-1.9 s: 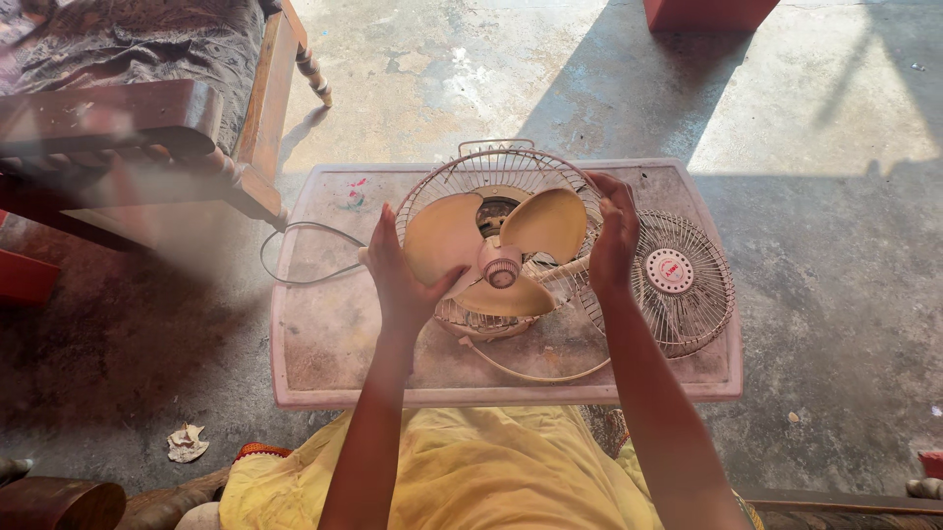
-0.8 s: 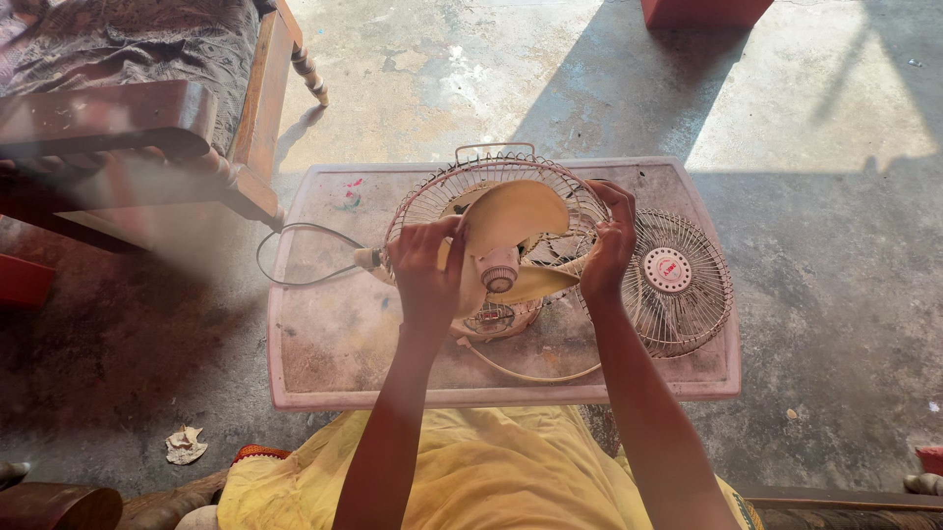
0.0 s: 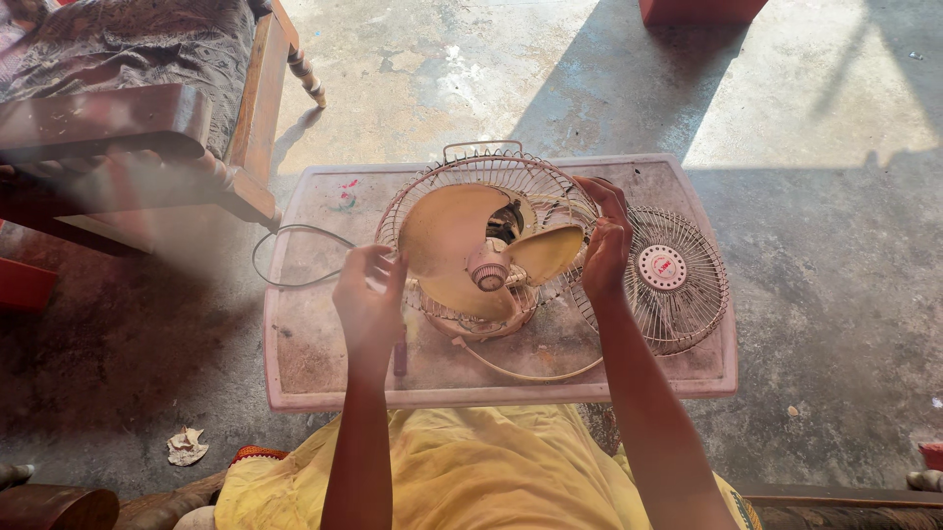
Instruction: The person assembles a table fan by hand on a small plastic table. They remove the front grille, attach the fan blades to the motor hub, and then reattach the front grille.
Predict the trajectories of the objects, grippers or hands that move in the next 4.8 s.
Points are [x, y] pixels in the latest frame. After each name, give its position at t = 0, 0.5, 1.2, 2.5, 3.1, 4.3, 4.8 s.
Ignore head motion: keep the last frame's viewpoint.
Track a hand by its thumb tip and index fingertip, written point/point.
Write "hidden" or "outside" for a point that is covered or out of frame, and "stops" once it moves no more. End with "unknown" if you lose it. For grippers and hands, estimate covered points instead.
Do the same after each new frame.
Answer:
left hand: [405, 259]/[389, 254] [431, 199]/[418, 170] [428, 204]/[414, 174] [416, 182]/[427, 159] [434, 181]/[428, 161] [479, 257]/[460, 198] [467, 283]/[462, 222]
right hand: [599, 222]/[578, 184] [585, 227]/[579, 178] [467, 279]/[486, 238] [485, 280]/[484, 244] [487, 284]/[478, 237] [481, 320]/[487, 282] [512, 304]/[494, 285]

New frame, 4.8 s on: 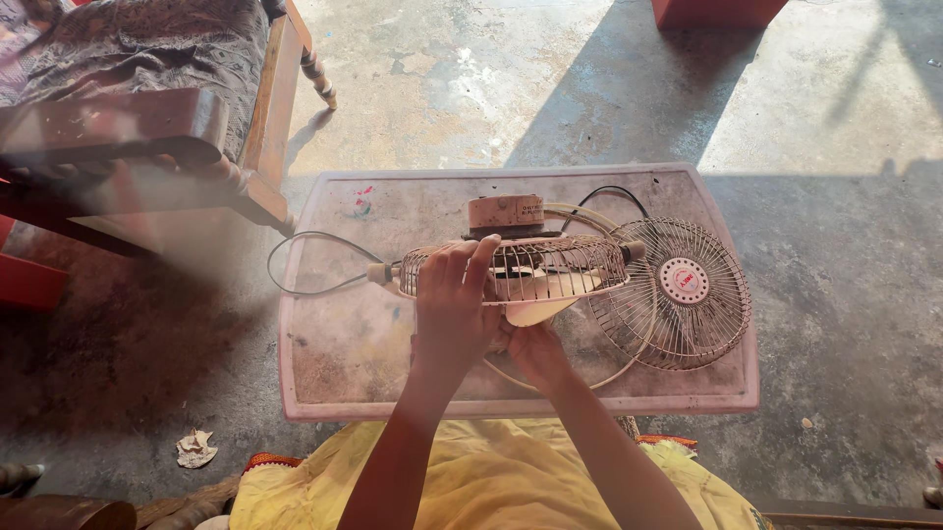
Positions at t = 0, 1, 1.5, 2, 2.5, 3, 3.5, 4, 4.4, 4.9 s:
table fan with beige blades: [511, 268] [517, 271] [515, 269] [513, 253] stops
left hand: [493, 298]/[491, 236] [492, 302]/[503, 245] [499, 309]/[502, 244] [532, 266]/[494, 182] [496, 223]/[476, 145] [495, 221]/[483, 142] [497, 220]/[481, 143] [493, 224]/[483, 145] [501, 219]/[480, 127] [476, 208]/[453, 180]
right hand: [531, 315]/[512, 294] [509, 321]/[531, 298] [540, 307]/[521, 288] [508, 306]/[522, 296] [492, 300]/[522, 277] [501, 294]/[521, 284] [490, 288]/[522, 268] [500, 293]/[520, 277] [494, 292]/[517, 272] [493, 280]/[521, 265]

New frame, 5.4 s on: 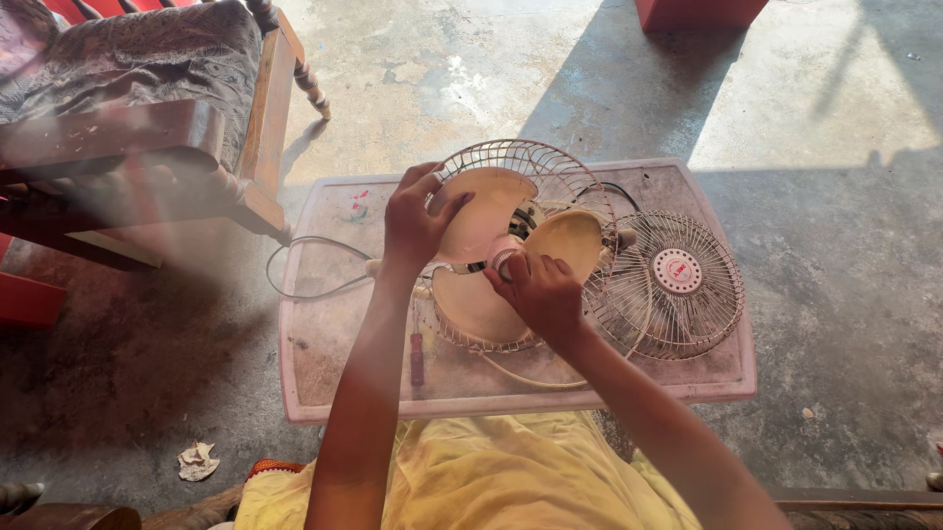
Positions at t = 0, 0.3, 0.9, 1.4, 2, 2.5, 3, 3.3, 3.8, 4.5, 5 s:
left hand: [471, 195]/[449, 187] [472, 196]/[449, 190] [471, 195]/[445, 193] [471, 198]/[448, 191] [468, 204]/[445, 198] [462, 206]/[444, 194] [461, 207]/[442, 200] [462, 205]/[443, 197] [462, 202]/[441, 168] [464, 198]/[446, 186] [464, 197]/[443, 167]
right hand: [488, 270]/[520, 267] [491, 272]/[519, 267] [491, 265]/[518, 260] [494, 272]/[522, 270] [514, 299]/[542, 272] [521, 297]/[534, 284] [535, 289]/[540, 294] [520, 289]/[538, 280] [491, 271]/[529, 262] [494, 254]/[531, 257] [495, 256]/[534, 251]

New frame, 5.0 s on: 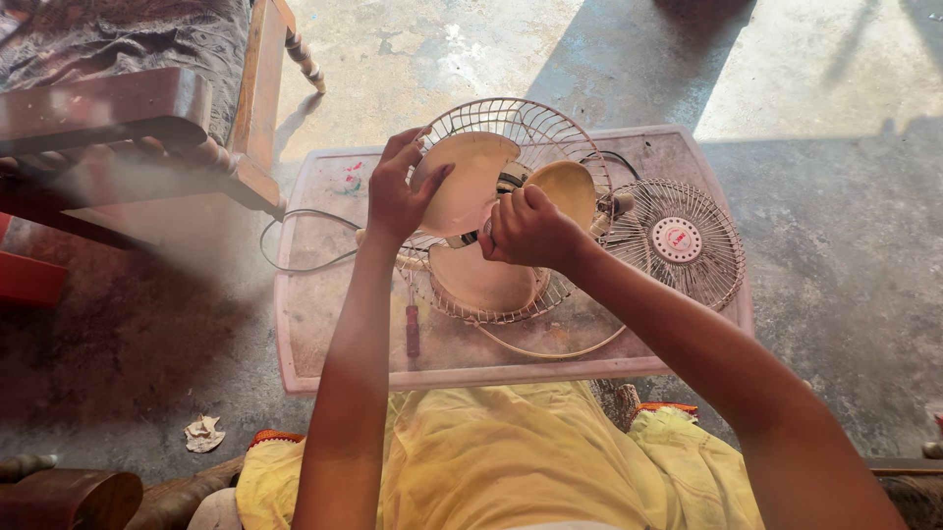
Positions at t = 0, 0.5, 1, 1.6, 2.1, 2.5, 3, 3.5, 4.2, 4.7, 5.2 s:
left hand: [453, 166]/[430, 134] [451, 172]/[430, 160] [447, 173]/[430, 142] [447, 173]/[429, 167] [437, 157]/[430, 152] [435, 152]/[432, 138] [404, 144]/[411, 117] [400, 141]/[420, 126] [410, 150]/[421, 129] [407, 162]/[419, 131] [423, 180]/[414, 140]
right hand: [484, 227]/[525, 222] [481, 227]/[488, 191] [469, 234]/[435, 227] [535, 214]/[539, 184] [576, 197]/[590, 171] [580, 231]/[596, 206] [474, 239]/[508, 207] [514, 249]/[479, 208] [500, 252]/[486, 204] [495, 260]/[503, 216] [476, 256]/[519, 233]

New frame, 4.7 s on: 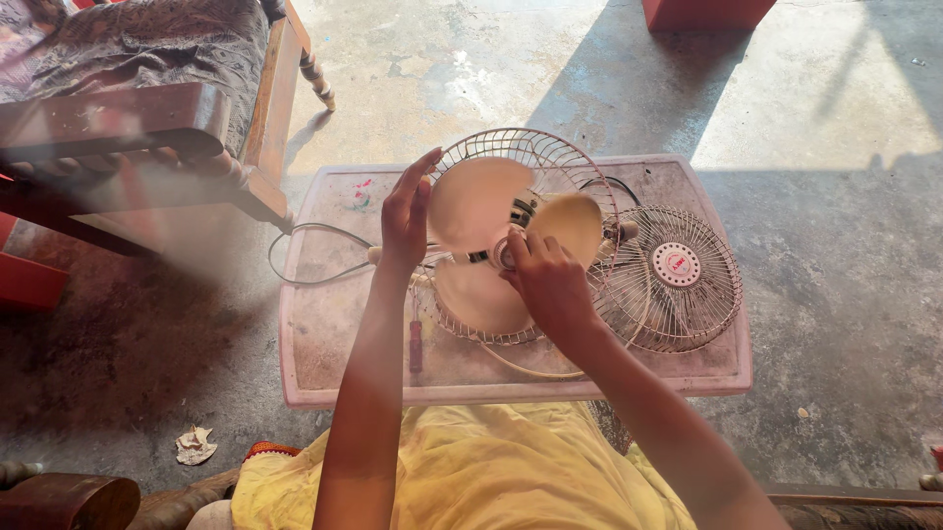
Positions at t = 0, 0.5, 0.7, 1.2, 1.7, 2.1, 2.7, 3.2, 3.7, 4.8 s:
left hand: [424, 179]/[436, 151] [439, 198]/[431, 159] [439, 213]/[425, 168] [426, 208]/[418, 169] [433, 216]/[430, 178] [447, 217]/[429, 180] [427, 225]/[429, 185] [433, 224]/[434, 183] [401, 264]/[382, 237] [432, 297]/[414, 274]
right hand: [504, 276]/[513, 233] [486, 272]/[529, 250] [539, 289]/[564, 271] [677, 391]/[685, 392] [543, 305]/[565, 253] [495, 269]/[508, 210] [565, 225]/[580, 186] [584, 167]/[576, 151] [571, 139]/[557, 129] [611, 229]/[610, 185]

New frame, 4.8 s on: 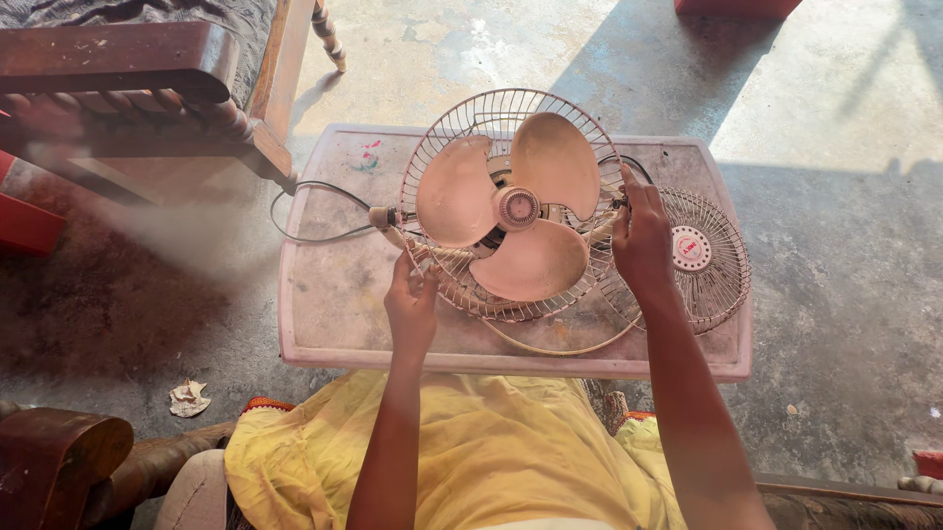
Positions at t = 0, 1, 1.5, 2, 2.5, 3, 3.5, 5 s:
left hand: [434, 269]/[417, 244] [438, 272]/[420, 244] [438, 270]/[421, 247] [431, 272]/[415, 246] [438, 273]/[418, 246] [439, 266]/[432, 249] [436, 262]/[434, 260] [430, 269]/[428, 253]
right hand: [624, 212]/[628, 166] [513, 309]/[524, 253] [541, 299]/[550, 254] [646, 249]/[644, 235] [608, 249]/[611, 235] [604, 247]/[609, 230] [684, 276]/[683, 268] [717, 317]/[708, 321]

